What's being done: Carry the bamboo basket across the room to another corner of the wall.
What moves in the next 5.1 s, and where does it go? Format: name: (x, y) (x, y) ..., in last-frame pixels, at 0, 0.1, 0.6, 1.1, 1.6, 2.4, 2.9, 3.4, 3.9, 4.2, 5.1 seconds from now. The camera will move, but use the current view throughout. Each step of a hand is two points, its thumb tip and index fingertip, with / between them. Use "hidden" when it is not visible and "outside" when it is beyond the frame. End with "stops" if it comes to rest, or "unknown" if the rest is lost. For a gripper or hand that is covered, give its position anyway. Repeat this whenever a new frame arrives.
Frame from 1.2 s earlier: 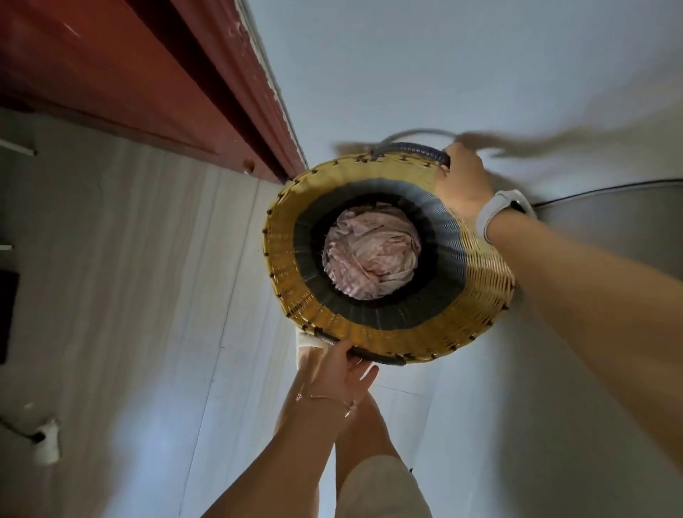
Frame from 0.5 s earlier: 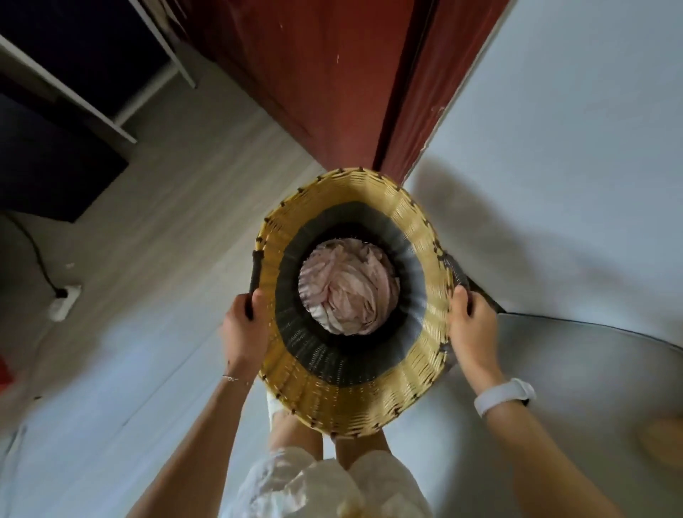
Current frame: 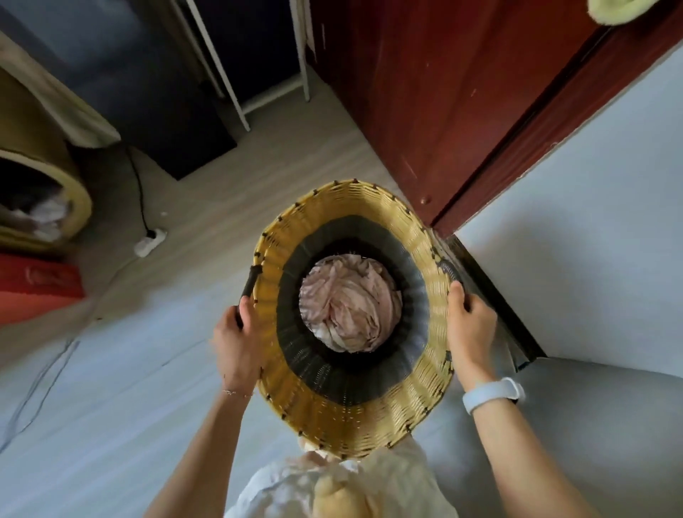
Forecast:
woven bamboo basket with pink clothes: (351, 315) (295, 348) outside outside outside hidden hidden hidden hidden hidden hidden
left hand: (250, 293)/(261, 316) (173, 350)/(194, 373) outside outside outside unknown
right hand: (458, 280)/(451, 311) (402, 298)/(397, 338) (6, 385)/(39, 415) outside outside unknown

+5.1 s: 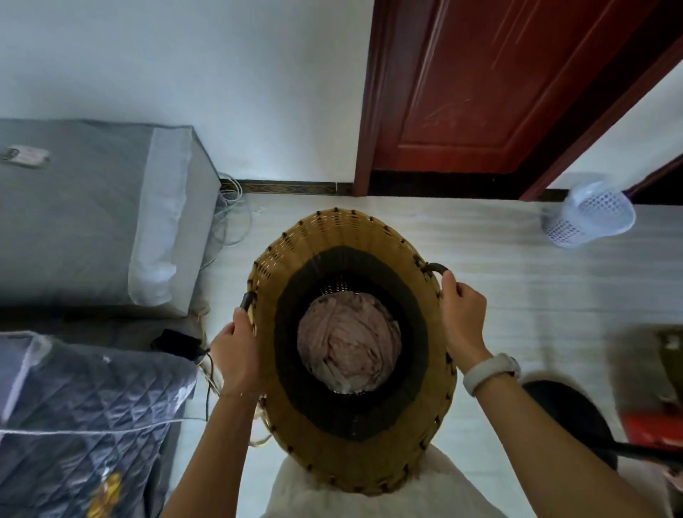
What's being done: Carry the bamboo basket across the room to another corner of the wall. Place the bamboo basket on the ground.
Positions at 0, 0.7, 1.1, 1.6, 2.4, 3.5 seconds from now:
woven bamboo basket with pink clothes: (351, 348) (269, 139) (273, 124) (272, 151) (285, 169) (275, 160)
left hand: (240, 308)/(257, 330) (203, 117)/(209, 126) (223, 109)/(229, 121) (233, 145)/(239, 153) (249, 146)/(247, 150) (220, 152)/(218, 159)
right hand: (446, 270)/(441, 302) (340, 111)/(333, 125) (328, 112)/(321, 119) (323, 143)/(322, 151) (324, 174)/(326, 180) (324, 148)/(324, 148)

